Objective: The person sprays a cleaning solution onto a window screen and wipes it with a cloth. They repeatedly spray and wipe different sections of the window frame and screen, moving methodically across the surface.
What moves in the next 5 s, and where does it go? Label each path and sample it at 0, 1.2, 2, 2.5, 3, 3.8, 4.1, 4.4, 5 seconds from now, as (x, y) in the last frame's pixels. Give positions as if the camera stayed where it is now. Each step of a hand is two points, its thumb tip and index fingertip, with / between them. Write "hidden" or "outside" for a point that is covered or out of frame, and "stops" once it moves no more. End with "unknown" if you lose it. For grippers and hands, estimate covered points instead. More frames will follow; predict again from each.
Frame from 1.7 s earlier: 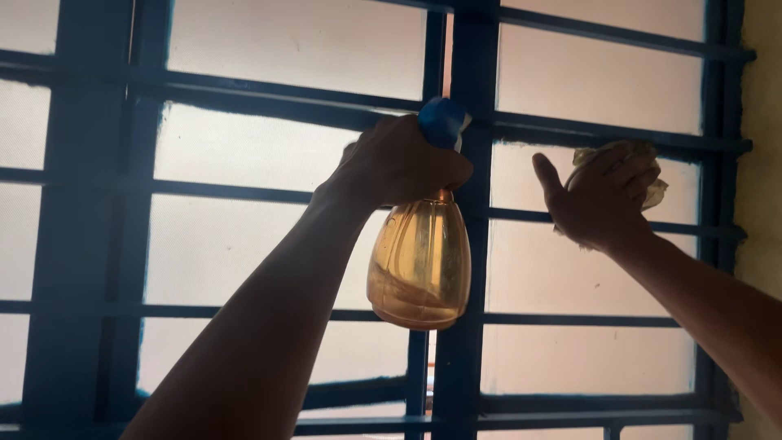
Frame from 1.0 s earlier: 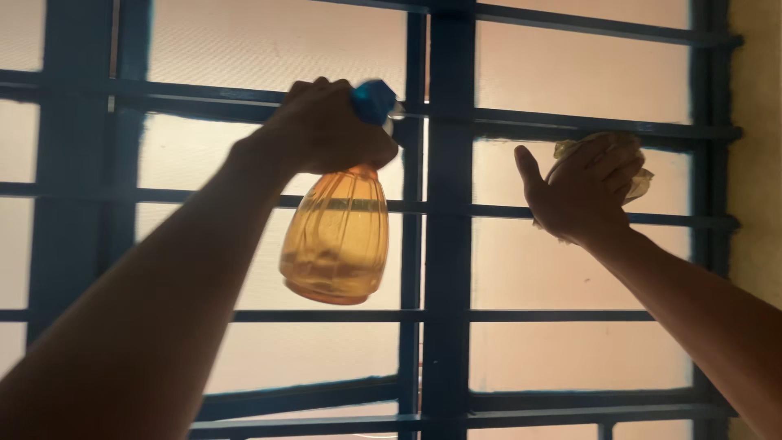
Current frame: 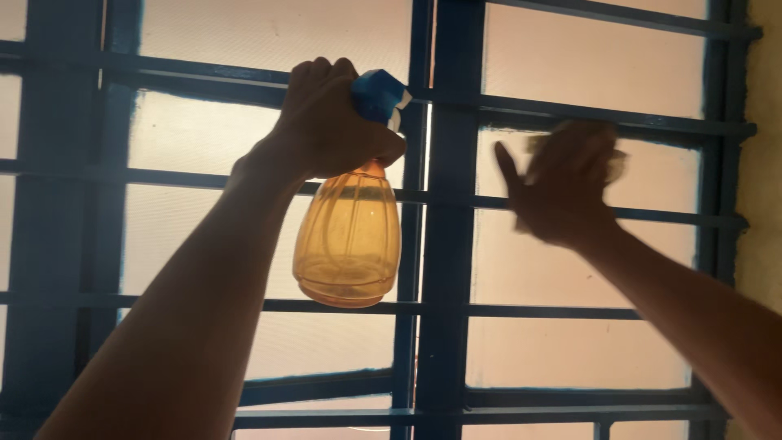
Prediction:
orange spray bottle with blue nozzle: (353, 205) (347, 209) (431, 200) (513, 267) (541, 294) (573, 235) (548, 286) (550, 269) (517, 251)
crumpled yellowish cleaning cloth: (572, 165) (632, 155) (629, 171) (624, 168) (600, 151) (606, 161) (606, 152) (601, 137) (652, 169)
left hand: (387, 159)/(355, 98) (378, 161)/(359, 131) (482, 141)/(457, 76) (576, 215)/(544, 198) (609, 249)/(586, 189) (614, 234)/(602, 191) (613, 243)/(597, 198) (610, 235)/(593, 206) (576, 205)/(561, 137)
right hand: (500, 159)/(572, 119) (551, 137)/(639, 113) (584, 176)/(604, 168) (603, 181)/(608, 166) (602, 201)/(617, 141) (677, 96)/(668, 75) (665, 156)/(657, 132) (600, 182)/(604, 148) (610, 182)/(645, 157)

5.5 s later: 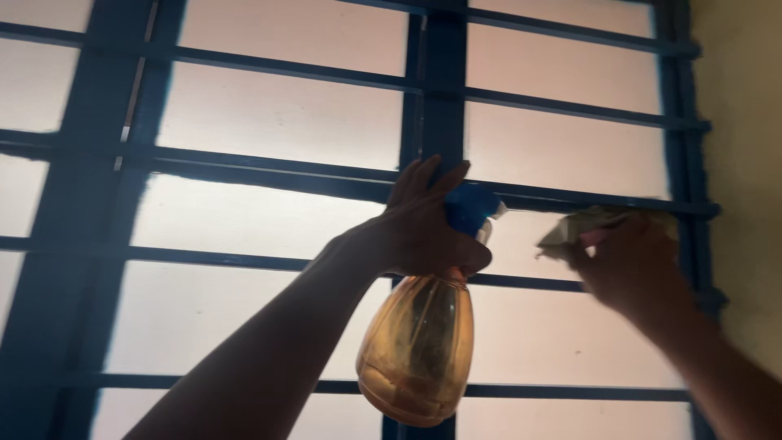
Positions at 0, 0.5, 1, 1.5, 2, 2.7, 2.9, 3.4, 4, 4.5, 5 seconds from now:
orange spray bottle with blue nozzle: (425, 320) (414, 317) (382, 304) (385, 287) (388, 291) (376, 281) (386, 285) (387, 284) (390, 285) (397, 276) (406, 279)
crumpled yellowish cleaning cloth: (601, 235) (574, 222) (571, 228) (547, 230) (536, 225) (536, 227) (584, 231) (512, 224) (591, 252) (666, 335) (530, 302)
left hand: (470, 271)/(461, 169) (467, 265)/(458, 166) (427, 252)/(408, 178) (434, 243)/(415, 192) (429, 248)/(410, 171) (419, 243)/(398, 183) (419, 246)/(395, 173) (421, 242)/(407, 173) (419, 247)/(400, 170) (418, 236)/(399, 165) (432, 238)/(403, 164)
right hand: (564, 245)/(614, 244) (527, 233)/(585, 205) (531, 230)/(625, 210) (512, 237)/(583, 200) (496, 239)/(530, 209) (505, 242)/(546, 210) (501, 246)/(541, 215) (460, 242)/(503, 205) (559, 258)/(577, 236) (646, 319)/(651, 319) (486, 364)/(492, 320)

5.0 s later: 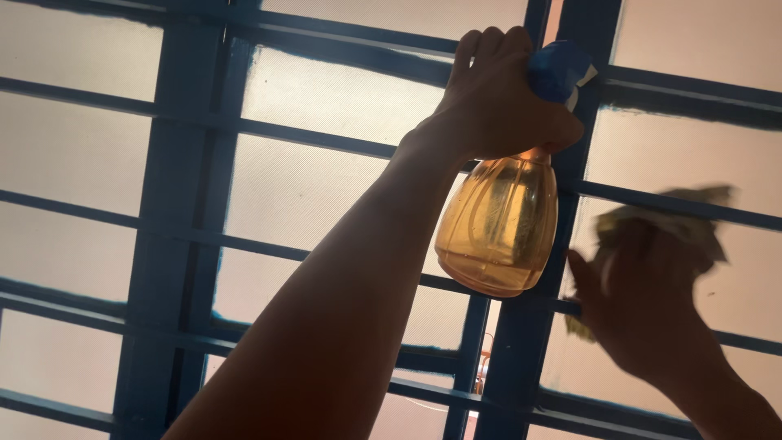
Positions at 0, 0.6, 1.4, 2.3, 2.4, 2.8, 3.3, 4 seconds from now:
orange spray bottle with blue nozzle: (508, 191) (503, 192) (494, 186) (488, 186) (487, 181) (488, 186) (486, 193) (485, 196)
crumpled yellowish cleaning cloth: (654, 235) (651, 242) (656, 247) (705, 248) (770, 246) (663, 245) (649, 229) (692, 245)
left hand: (551, 145)/(527, 53) (549, 147)/(528, 52) (537, 145)/(523, 53) (534, 143)/(535, 38) (537, 141)/(519, 36) (539, 141)/(530, 39) (536, 146)/(522, 50) (533, 154)/(522, 55)
right hand: (582, 294)/(598, 249) (615, 284)/(626, 265) (590, 282)/(614, 263) (620, 268)/(668, 222) (665, 257)/(711, 208) (585, 282)/(618, 244) (599, 264)/(663, 215) (613, 280)/(642, 241)

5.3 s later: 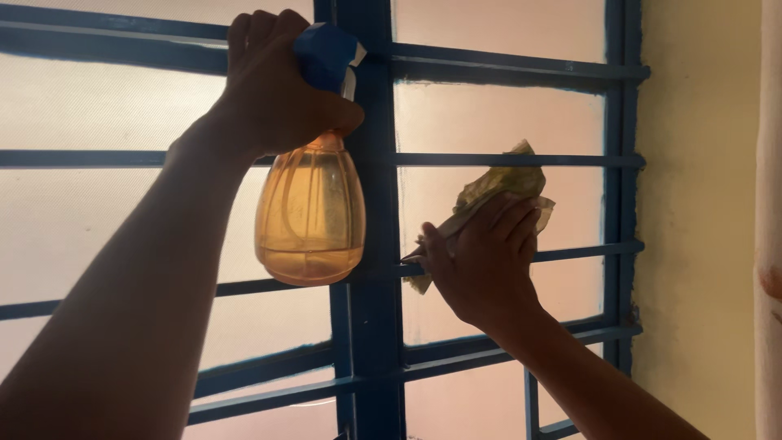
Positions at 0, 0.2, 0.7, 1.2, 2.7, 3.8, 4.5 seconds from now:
orange spray bottle with blue nozzle: (314, 175) (318, 168) (316, 169) (317, 178) (311, 182) (315, 162) (300, 151)
crumpled yellowish cleaning cloth: (491, 202) (494, 199) (499, 202) (516, 187) (501, 160) (465, 180) (488, 186)
left hand: (345, 124)/(310, 31) (348, 119)/(307, 31) (361, 118)/(327, 23) (361, 122)/(327, 50) (355, 110)/(337, 119) (355, 117)/(327, 57) (358, 93)/(327, 99)
right hand: (430, 236)/(507, 190) (440, 234)/(511, 190) (462, 232)/(517, 191) (451, 180)/(544, 164) (465, 195)/(495, 137) (472, 225)/(469, 169) (479, 225)/(489, 164)

